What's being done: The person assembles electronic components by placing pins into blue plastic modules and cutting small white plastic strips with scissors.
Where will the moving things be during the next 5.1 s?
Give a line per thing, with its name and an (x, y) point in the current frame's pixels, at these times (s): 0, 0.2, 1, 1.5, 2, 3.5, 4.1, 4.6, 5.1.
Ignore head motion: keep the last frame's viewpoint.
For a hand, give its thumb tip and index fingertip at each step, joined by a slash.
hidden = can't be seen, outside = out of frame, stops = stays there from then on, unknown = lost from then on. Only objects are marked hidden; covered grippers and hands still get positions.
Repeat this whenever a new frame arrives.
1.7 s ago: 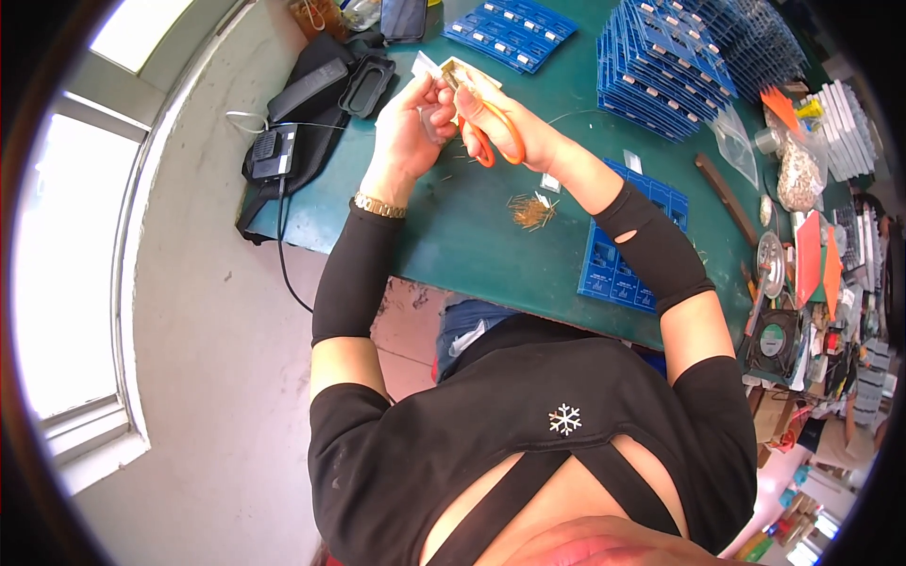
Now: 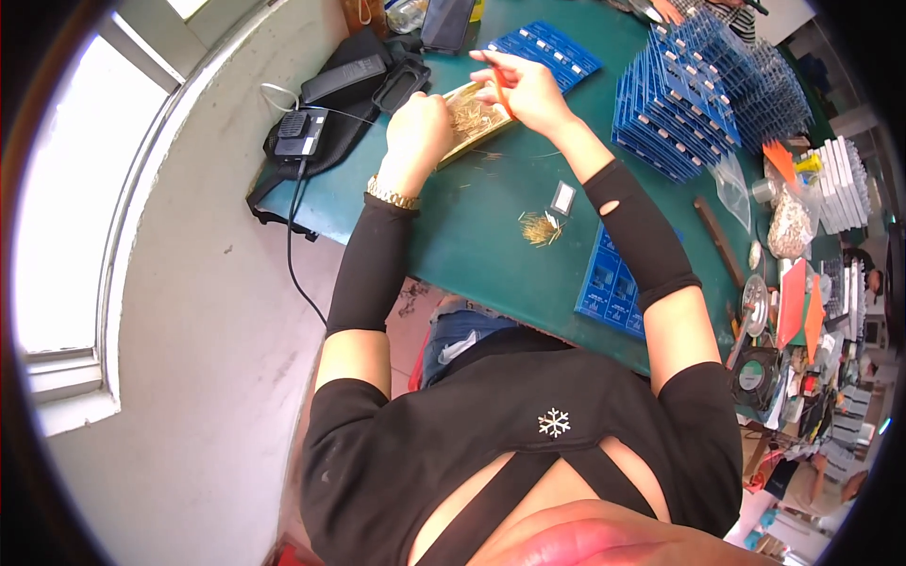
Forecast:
orange-handled scissors: (501, 88) (486, 98) (493, 88) (570, 184) (570, 186) (471, 90) (477, 84) stops
small clear pin packet with white label: (460, 93) (458, 95) (458, 98) (415, 108) (425, 93) (446, 77) (437, 73) (448, 74) (453, 82)
left hand: (445, 112)/(435, 114) (447, 109)/(442, 108) (448, 78)/(449, 91) (406, 82)/(424, 77) (409, 87)/(437, 81) (438, 83)/(428, 92) (432, 78)/(428, 90) (443, 82)/(440, 91) (443, 91)/(437, 83)
right hand: (478, 89)/(473, 60) (472, 102)/(458, 78) (464, 87)/(462, 68) (567, 190)/(546, 156) (571, 194)/(544, 173) (453, 92)/(461, 68) (466, 89)/(469, 65) (456, 82)/(456, 61) (470, 68)/(465, 57)

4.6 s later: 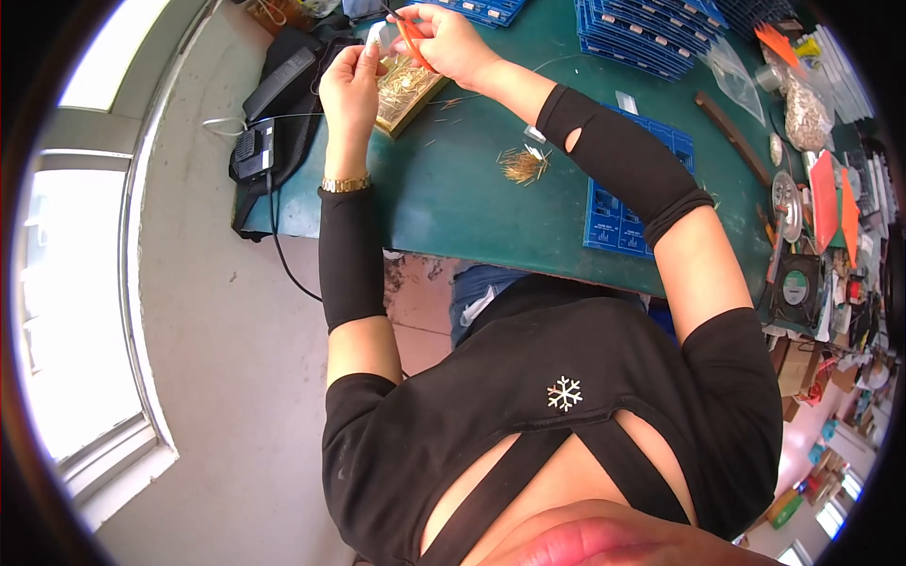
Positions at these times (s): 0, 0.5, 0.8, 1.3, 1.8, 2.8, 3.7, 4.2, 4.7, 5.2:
orange-handled scissors: (409, 38) (411, 32) (412, 38) (410, 49) (421, 38) (498, 61) (465, 37) (480, 62) (464, 66) (448, 78)
small clear pin packet with white label: (379, 37) (388, 42) (390, 57) (385, 55) (392, 49) (346, 84) hidden hidden hidden hidden
small clear pin packet with white label: (535, 133) (535, 133) (535, 133) (535, 133) (535, 133) (535, 133) (427, 56) (377, 39) stops
left hand: (376, 46)/(378, 55) (382, 55)/(374, 48) (384, 62)/(366, 42) (394, 66)/(374, 34) (388, 52)/(385, 55) (330, 58)/(340, 51) (455, 63)/(442, 48) (377, 46)/(391, 51) (372, 46)/(385, 50) (383, 49)/(394, 51)
right hand: (391, 42)/(385, 20) (399, 23)/(391, 14) (395, 33)/(384, 20) (398, 52)/(385, 37) (401, 37)/(391, 20) (491, 76)/(449, 50) (446, 52)/(438, 5) (461, 26)/(429, 61) (439, 35)/(412, 76) (426, 26)/(420, 86)

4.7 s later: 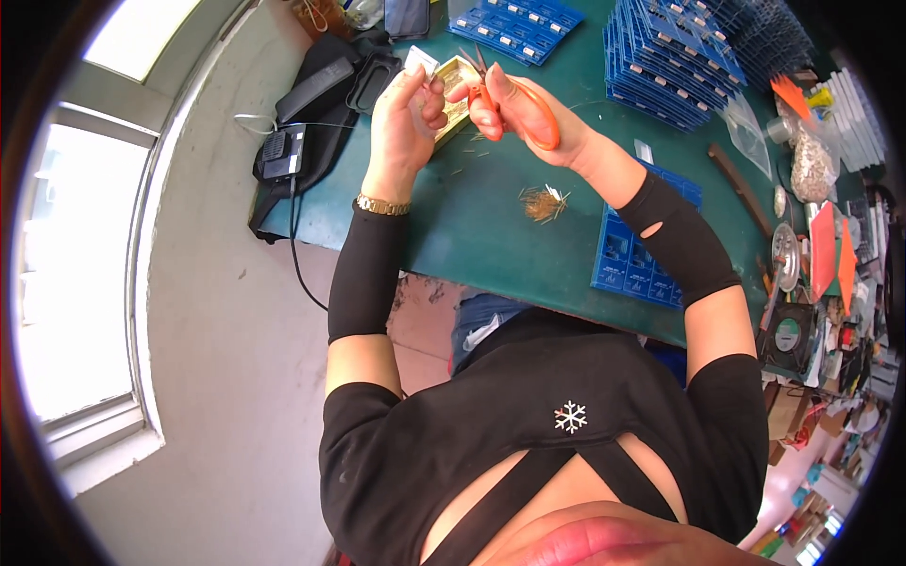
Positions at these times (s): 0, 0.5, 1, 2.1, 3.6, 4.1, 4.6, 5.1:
orange-handled scissors: (503, 103) (486, 113) (480, 101) (468, 70) (448, 100) (491, 62) (478, 66) (469, 62)
small clear pin packet with white label: (420, 64) (427, 65) (441, 69) (439, 73) hidden (455, 66) (447, 76) (438, 74)
left hand: (414, 69)/(426, 75) (425, 73)/(434, 77) (438, 76)/(454, 76) (424, 82)/(418, 81) (314, 80)/(314, 82) (405, 71)/(399, 62) (425, 76)/(423, 69) (417, 80)/(410, 59)
right hand: (485, 71)/(450, 105) (473, 60)/(457, 116) (468, 48)/(454, 94) (445, 83)/(426, 55) (443, 104)/(438, 86) (478, 60)/(463, 36) (468, 65)/(453, 44) (457, 60)/(447, 40)

